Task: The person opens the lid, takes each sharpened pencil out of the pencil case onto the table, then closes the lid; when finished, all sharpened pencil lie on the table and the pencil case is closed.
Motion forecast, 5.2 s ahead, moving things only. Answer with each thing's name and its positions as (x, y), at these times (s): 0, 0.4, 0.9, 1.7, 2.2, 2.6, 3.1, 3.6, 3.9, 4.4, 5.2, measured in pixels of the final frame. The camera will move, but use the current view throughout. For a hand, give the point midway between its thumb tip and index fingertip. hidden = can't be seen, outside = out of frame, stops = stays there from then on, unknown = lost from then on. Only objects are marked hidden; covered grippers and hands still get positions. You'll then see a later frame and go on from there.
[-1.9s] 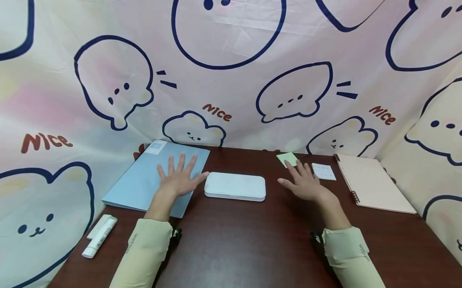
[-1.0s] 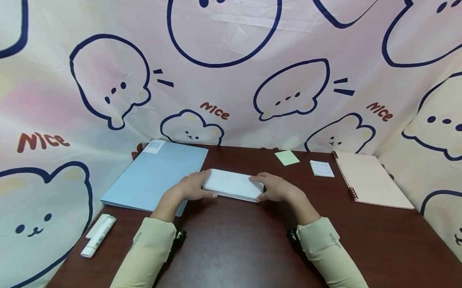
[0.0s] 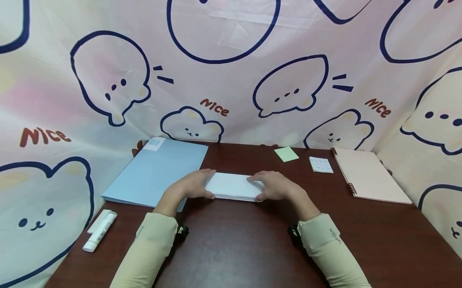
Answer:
right hand: (246, 189) (247, 189) (249, 179) (252, 165) (255, 167) (254, 177) (250, 186) (243, 187) (247, 191) (249, 186) (250, 188)

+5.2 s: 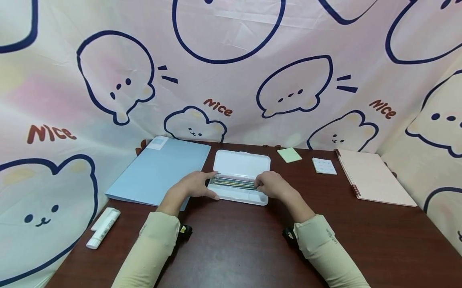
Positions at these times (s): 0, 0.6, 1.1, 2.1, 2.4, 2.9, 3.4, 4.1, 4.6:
dark blue pencil: hidden hidden (241, 186) (285, 178) (296, 178) (301, 185) stops
right hand: (252, 188) (255, 184) (255, 187) (299, 179) (310, 180) (314, 185) (312, 186) (307, 177) (275, 172)

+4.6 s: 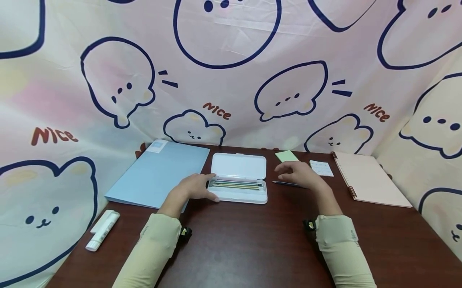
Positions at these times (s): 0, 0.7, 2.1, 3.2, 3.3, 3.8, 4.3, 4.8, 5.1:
teal green pencil: hidden hidden hidden (234, 185) (234, 184) (239, 181) (263, 180) (295, 183) (297, 185)
right hand: (272, 174) (242, 188) (243, 188) (244, 188) (245, 186) (254, 182) (278, 181) (303, 184) (306, 186)

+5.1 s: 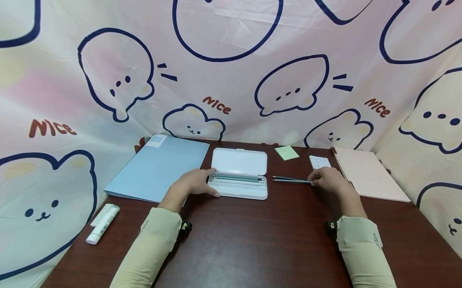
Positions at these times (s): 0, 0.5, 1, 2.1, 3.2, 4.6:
light blue pencil: hidden hidden hidden hidden (237, 180) (277, 178)
right hand: (306, 181) (304, 182) (302, 180) (275, 175) (249, 185) (291, 179)

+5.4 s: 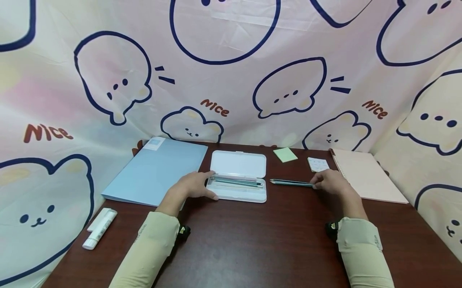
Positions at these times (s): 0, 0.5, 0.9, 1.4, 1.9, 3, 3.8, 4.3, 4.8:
pale yellow pencil: hidden hidden hidden hidden hidden (242, 179) (297, 182) (298, 187) (297, 186)
right hand: (308, 185) (306, 185) (306, 185) (284, 177) (249, 183) (259, 183) (302, 184) stops

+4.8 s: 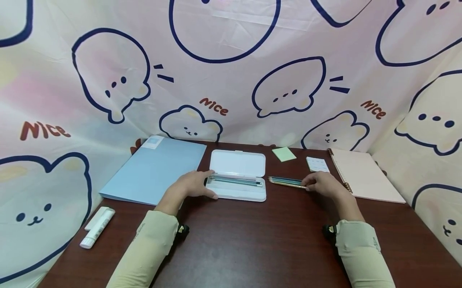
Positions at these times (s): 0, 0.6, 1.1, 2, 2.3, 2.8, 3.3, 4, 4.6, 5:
yellow pencil: hidden hidden hidden hidden (237, 185) (249, 178) (284, 176) (294, 187) stops
right hand: (300, 187) (302, 185) (287, 178) (251, 190) (251, 187) (265, 181) (300, 181) (307, 188) (310, 189) (312, 189)

